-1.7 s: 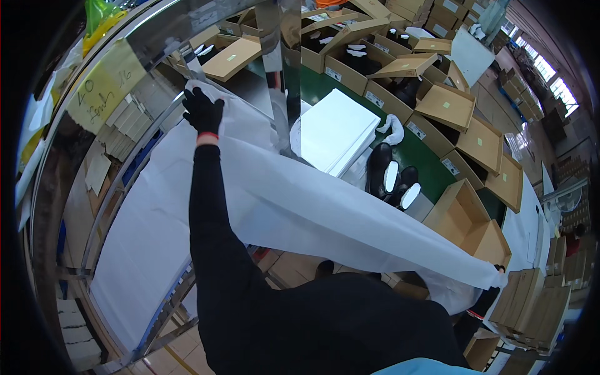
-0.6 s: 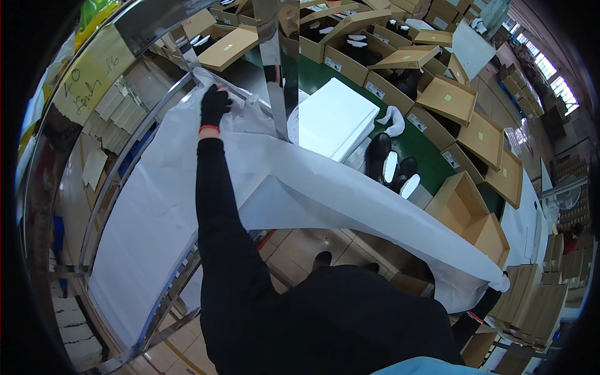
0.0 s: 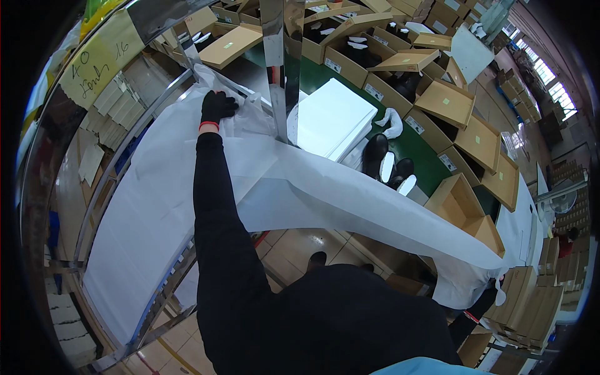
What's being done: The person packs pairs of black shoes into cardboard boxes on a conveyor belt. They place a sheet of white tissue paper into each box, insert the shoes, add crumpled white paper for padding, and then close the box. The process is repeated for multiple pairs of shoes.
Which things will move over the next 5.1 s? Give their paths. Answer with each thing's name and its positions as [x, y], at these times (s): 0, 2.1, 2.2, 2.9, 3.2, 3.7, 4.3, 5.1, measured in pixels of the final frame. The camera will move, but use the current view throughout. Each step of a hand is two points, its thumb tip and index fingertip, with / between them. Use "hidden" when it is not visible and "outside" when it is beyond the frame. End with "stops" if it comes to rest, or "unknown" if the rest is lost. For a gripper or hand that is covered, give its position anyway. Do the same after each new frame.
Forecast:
long white tissue paper sheet: [342, 199] [481, 274] [483, 273] [456, 235] [459, 235] [478, 228] [466, 231] [458, 244]
left hand: [227, 93]/[228, 94] [421, 222]/[428, 217] [424, 217]/[431, 213] [437, 152]/[437, 143] [427, 161]/[430, 143] [430, 221]/[437, 206] [430, 230]/[429, 216] [432, 218]/[432, 205]
right hand: [496, 282]/[496, 275] [526, 295]/[523, 297] [526, 293]/[523, 295] [509, 287]/[509, 294] [508, 292]/[508, 299] [489, 243]/[508, 233] [454, 231]/[466, 222] [475, 320]/[480, 324]

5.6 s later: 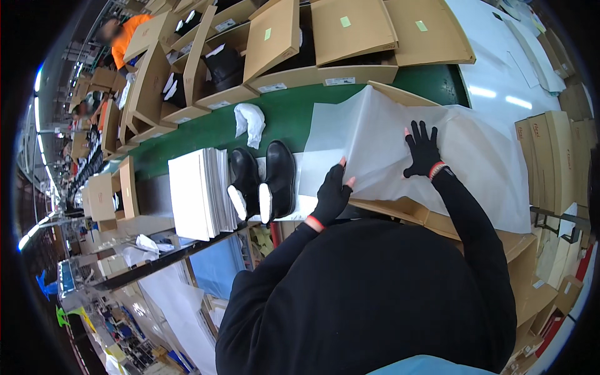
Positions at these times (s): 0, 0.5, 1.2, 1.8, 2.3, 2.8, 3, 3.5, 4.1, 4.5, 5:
long white tissue paper sheet: [417, 155] [400, 157] [401, 151] [438, 168] [446, 160] [432, 178] [440, 170] stops
black ankle boot: [244, 182] [240, 186] [233, 193] [322, 191] [408, 163] [390, 145] [391, 141] stops
crumpled white paper wad: [250, 122] [250, 122] [250, 122] [250, 122] [250, 122] [250, 122] [251, 119] [318, 157] [389, 222] [415, 209] [412, 200]
left hand: [351, 180]/[344, 157] [269, 181]/[215, 155] [224, 202]/[222, 204] [302, 151]/[298, 129] [357, 190]/[354, 163] [361, 199]/[357, 173] [279, 139]/[257, 124] [305, 163]/[314, 145] [385, 204]/[386, 188] [417, 222]/[411, 194] [408, 202]/[415, 180]
right hand: [406, 176]/[410, 127] [399, 183]/[399, 137] [401, 192]/[400, 150] [345, 201]/[335, 159] [421, 148]/[411, 151] [414, 141]/[395, 135] [407, 184]/[402, 183] [359, 205]/[369, 156] [389, 235]/[385, 205] [425, 226]/[416, 170] [427, 184]/[414, 162]

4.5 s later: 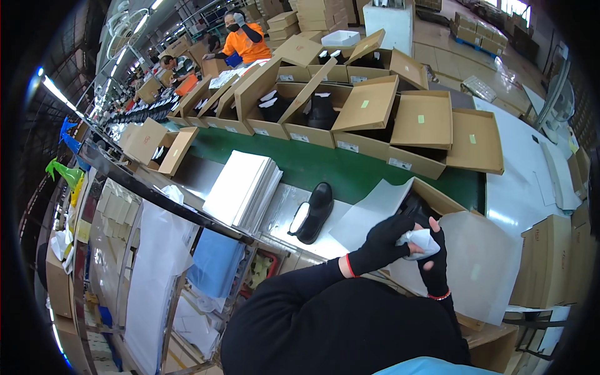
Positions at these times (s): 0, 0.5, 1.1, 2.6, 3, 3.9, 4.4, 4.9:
long white tissue paper sheet: [459, 253] [459, 253] [459, 253] [433, 254] [429, 246] [436, 253] [432, 243] [447, 254]
crumpled white paper wad: [420, 244] [417, 250] [398, 258] [374, 248] hidden hidden hidden hidden
white rectangular divider sheet: [235, 187] [235, 187] [235, 187] [235, 187] [235, 187] [235, 187] [241, 191] [360, 193]
left hand: [419, 252]/[421, 228] [414, 250]/[425, 231] [387, 261]/[400, 248] [348, 216]/[346, 212] [376, 246]/[369, 212] [359, 248]/[364, 225] [227, 184]/[214, 182] [335, 175]/[333, 161]
right hand: [423, 261]/[427, 224] [432, 243]/[427, 226] [412, 232]/[421, 209] [423, 246]/[440, 225] [442, 220]/[450, 211] [426, 254]/[440, 227] [389, 259]/[404, 222] [431, 266]/[457, 244]

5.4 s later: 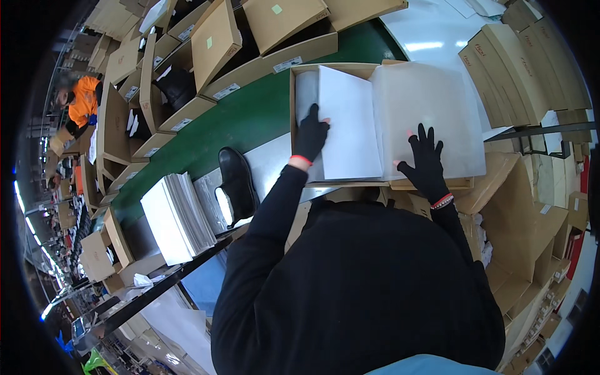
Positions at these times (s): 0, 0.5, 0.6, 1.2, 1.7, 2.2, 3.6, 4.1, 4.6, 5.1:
black ankle boot: [236, 187] [236, 185] [232, 184] [366, 149] [349, 144] stops
white rectangular divider sheet: [347, 124] [344, 110] stops
bunch of crumpled white paper wads: hidden hidden hidden hidden [492, 264] [492, 264] [471, 243] [470, 239] [533, 240] [460, 167]
left hand: [328, 123]/[314, 104] [245, 192]/[231, 174] [237, 189]/[223, 171] [358, 147]/[350, 122] [377, 123]/[375, 101] [502, 242]/[516, 239] [470, 220]/[456, 213] [471, 229]/[462, 227] [533, 241]/[528, 216] [440, 207]/[396, 146]
right hand: [395, 163]/[412, 130] [405, 168]/[421, 138] [407, 167]/[422, 137] [401, 171]/[421, 138] [504, 226]/[516, 218] [495, 286]/[503, 287] [481, 247]/[483, 250] [472, 246]/[474, 241] [529, 258]/[530, 245] [495, 183]/[512, 158]

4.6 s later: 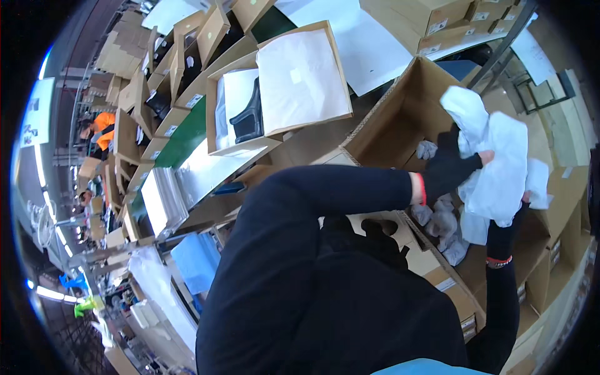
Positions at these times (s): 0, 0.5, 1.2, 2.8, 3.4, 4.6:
long white tissue paper sheet: [291, 86] [291, 86] [291, 86] [291, 86] [298, 88] [234, 103]
brown cardboard shoe box: [267, 94] [267, 94] [267, 94] [302, 107] [256, 100] [276, 97]
bunch of crumpled white paper wads: [495, 159] [197, 86] [180, 135] stops
small crumpled white paper wad: hidden hidden hidden [245, 69] [220, 80] hidden
left hand: [487, 155]/[469, 123] [168, 117]/[170, 101] [166, 156]/[170, 165] [256, 76]/[256, 65] [212, 118]/[205, 108] [227, 159]/[225, 149]
right hand: [515, 201]/[517, 183] [261, 78]/[263, 46] [192, 121]/[193, 116] [332, 84]/[347, 61] [351, 71]/[354, 76] [232, 130]/[228, 117]

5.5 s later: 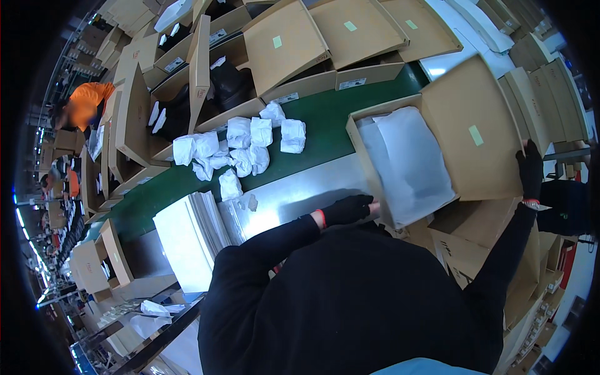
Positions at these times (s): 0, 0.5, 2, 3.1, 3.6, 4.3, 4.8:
brown cardboard shoe box: [436, 150] [415, 162] hidden hidden hidden hidden hidden
bunch of crumpled white paper wads: [239, 147] [239, 147] [239, 147] [202, 154] [209, 151] [202, 153] [221, 159]
brown cardboard shoe box with black boots: [401, 49] [401, 49] [401, 49] [401, 49] [402, 47] [420, 57] [416, 147]
left hand: [374, 202]/[371, 199] [363, 139]/[353, 129] [394, 187]/[373, 165] [252, 168]/[249, 152] [286, 142]/[285, 129] [253, 164]/[251, 148] [402, 158]/[381, 119]
right hand: [516, 158]/[524, 144] [438, 203]/[454, 195] [570, 143]/[570, 155] [327, 115]/[312, 97] [353, 100]/[344, 86] [401, 82]/[396, 77] [370, 196]/[365, 186]

